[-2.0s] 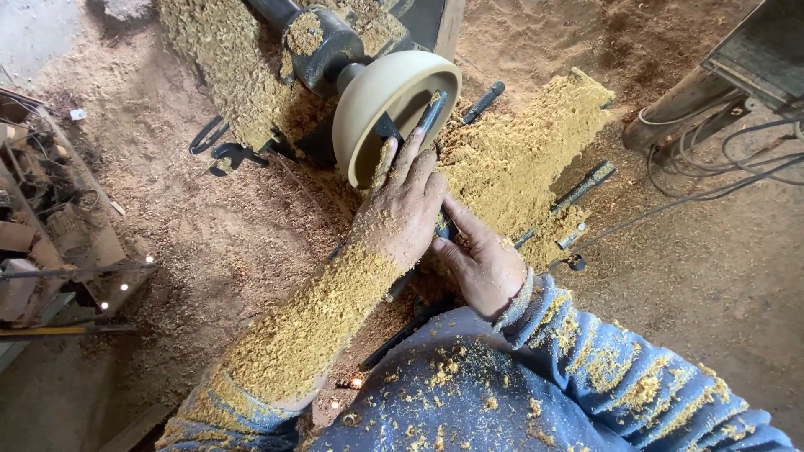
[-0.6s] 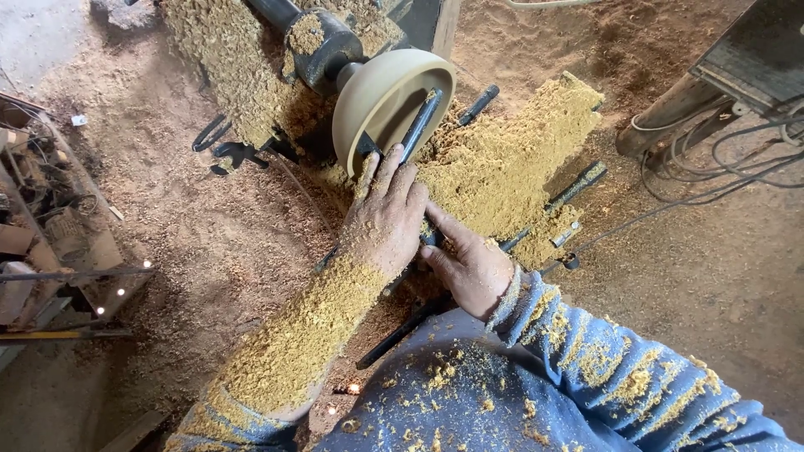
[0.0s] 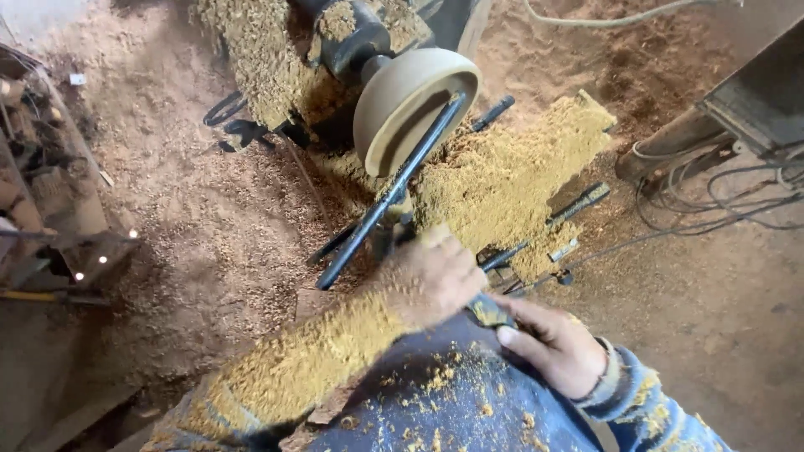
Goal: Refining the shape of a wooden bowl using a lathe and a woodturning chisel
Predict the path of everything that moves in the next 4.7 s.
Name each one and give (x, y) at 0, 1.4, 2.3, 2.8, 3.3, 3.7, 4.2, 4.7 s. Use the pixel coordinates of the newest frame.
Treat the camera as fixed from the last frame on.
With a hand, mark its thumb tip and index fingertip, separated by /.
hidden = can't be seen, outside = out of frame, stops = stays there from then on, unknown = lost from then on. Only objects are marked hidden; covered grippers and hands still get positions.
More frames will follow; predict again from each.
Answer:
chisel with black taped handle: (487, 309) (427, 338) (237, 319) (357, 161) (358, 151) (350, 170) stops
left hand: (485, 273)/(466, 274) (379, 341)/(367, 320) (235, 337)/(228, 358) (316, 206)/(327, 178) (352, 181)/(340, 168) (315, 327)/(316, 324) (424, 326)/(425, 311) (430, 336)/(426, 312)
right hand: (501, 335)/(482, 296) (443, 117)/(465, 100) (531, 337)/(535, 344) unknown

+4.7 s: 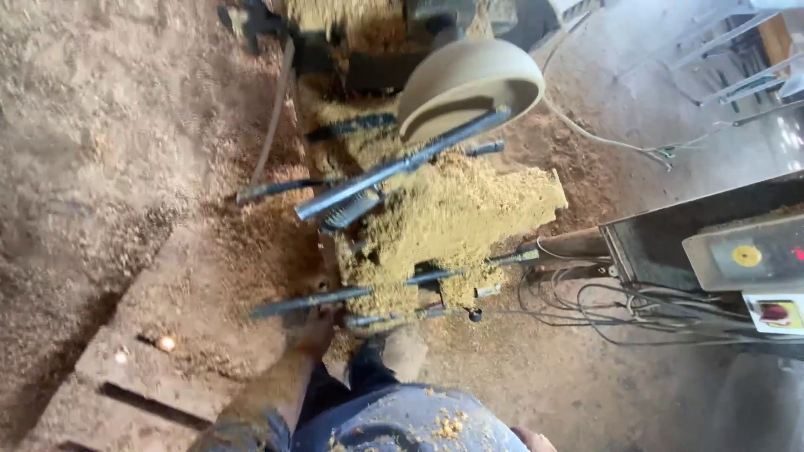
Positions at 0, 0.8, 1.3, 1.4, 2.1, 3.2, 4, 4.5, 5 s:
wooden bowl: (470, 90) (470, 90) (460, 90) (460, 90) (449, 91) (446, 92) (438, 95) stops
left hand: (331, 327)/(337, 302) (137, 308)/(142, 316) (455, 137)/(426, 71) (460, 132)/(437, 67) (454, 140)/(425, 75) (447, 142)/(416, 82) (445, 129)/(430, 74) (446, 127)/(429, 73) (435, 123)/(420, 71)
right hand: (511, 443)/(505, 432) (536, 140)/(573, 109) (526, 97)/(553, 43) (524, 102)/(549, 48) (516, 95)/(536, 46) (526, 109)/(554, 67) (506, 126)/(504, 117) (450, 139)/(446, 148) (480, 132)/(465, 147)

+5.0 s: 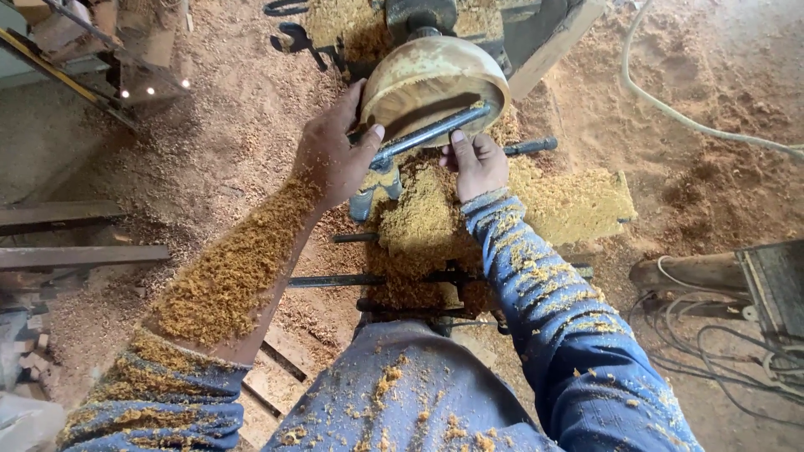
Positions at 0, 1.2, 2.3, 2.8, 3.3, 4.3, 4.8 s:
left hand: (381, 125)/(363, 76) (383, 120)/(369, 75) (379, 123)/(359, 82) (378, 122)/(360, 82) (364, 104)/(357, 78) (353, 105)/(352, 84) (345, 97)/(354, 81)
right hand: (456, 130)/(448, 146) (513, 112)/(492, 117) (470, 75)/(474, 42) (428, 69)/(430, 30) (403, 83)/(411, 34) (408, 86)/(415, 42) (418, 87)/(426, 43)

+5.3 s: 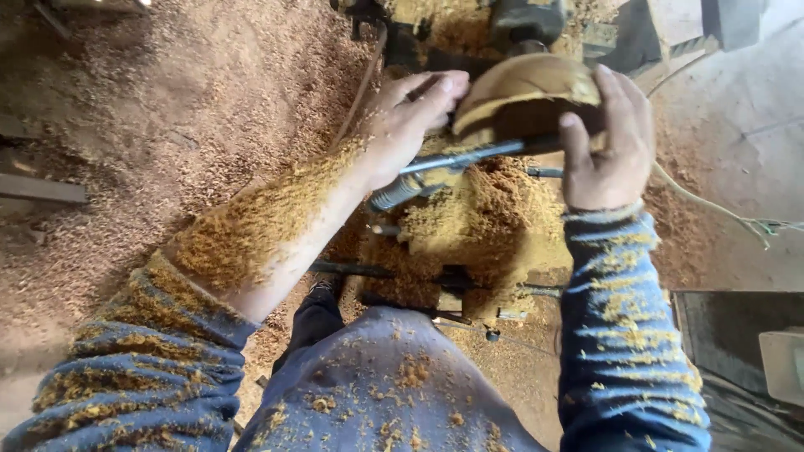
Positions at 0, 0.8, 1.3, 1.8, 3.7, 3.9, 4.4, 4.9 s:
flat steel chisel with dark handle: hidden hidden (414, 112) (256, 154) hidden hidden hidden hidden
left hand: (448, 84)/(464, 78) (367, 128)/(366, 127) (396, 124)/(400, 132) (269, 192)/(270, 211) (329, 285)/(344, 272) (329, 309)/(346, 292) (366, 278)/(369, 275) (349, 349)/(348, 350)
right hand: (571, 111)/(602, 72) (483, 101)/(470, 42) (469, 279)/(479, 249) (433, 330)/(435, 310) unknown

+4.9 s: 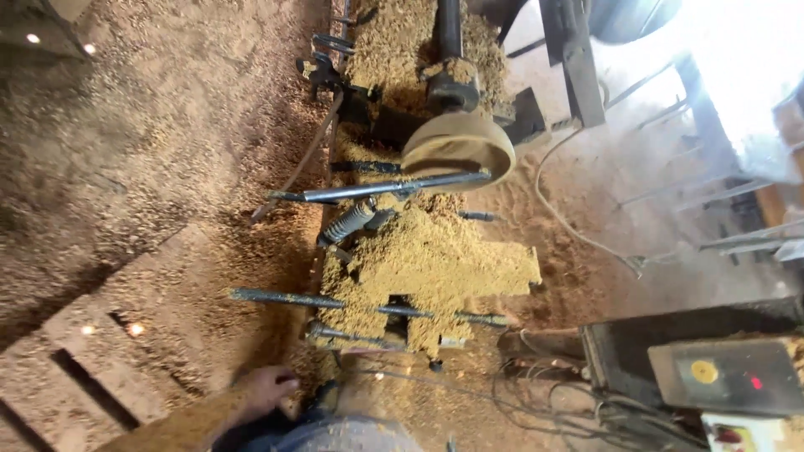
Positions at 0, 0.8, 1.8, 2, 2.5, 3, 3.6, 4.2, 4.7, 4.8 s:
left hand: (300, 381)/(298, 384) (389, 205)/(384, 227) (397, 199)/(413, 210) (399, 197)/(413, 208) (399, 207)/(412, 213) (401, 203)/(414, 211) (402, 205)/(413, 212) (401, 201)/(411, 208) (401, 211)/(412, 213) (395, 211)/(408, 212)

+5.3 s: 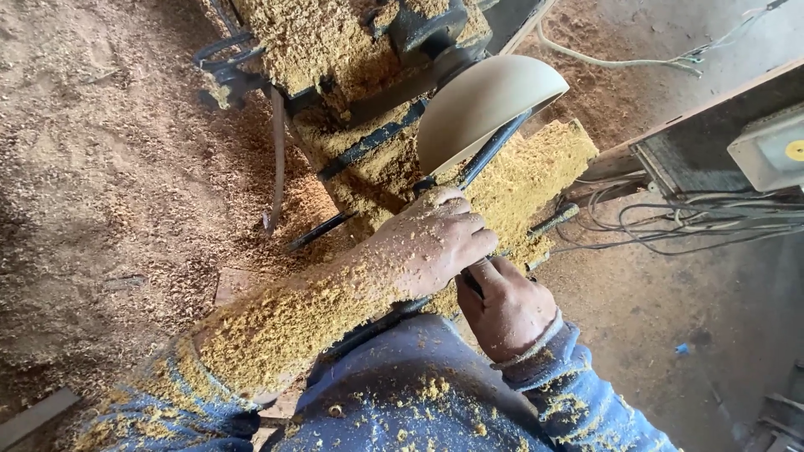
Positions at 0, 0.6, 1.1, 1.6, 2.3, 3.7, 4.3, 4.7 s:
flat steel chisel with dark handle: (465, 272) (465, 273) (466, 271) (467, 271) (467, 270) (494, 261) (527, 219) (529, 218)
left hand: (459, 253)/(477, 251) (457, 253)/(477, 249) (464, 252)/(482, 252) (461, 248)/(487, 243) (454, 265)/(481, 251) (490, 253)/(504, 228) (509, 227)/(526, 184) (496, 216)/(520, 198)
right hand: (454, 277)/(470, 278) (454, 276)/(470, 278) (455, 278)/(468, 273) (458, 279)/(467, 266) (503, 268)/(484, 255) (483, 272)/(489, 262) (528, 231)/(513, 215) (519, 232)/(508, 210)

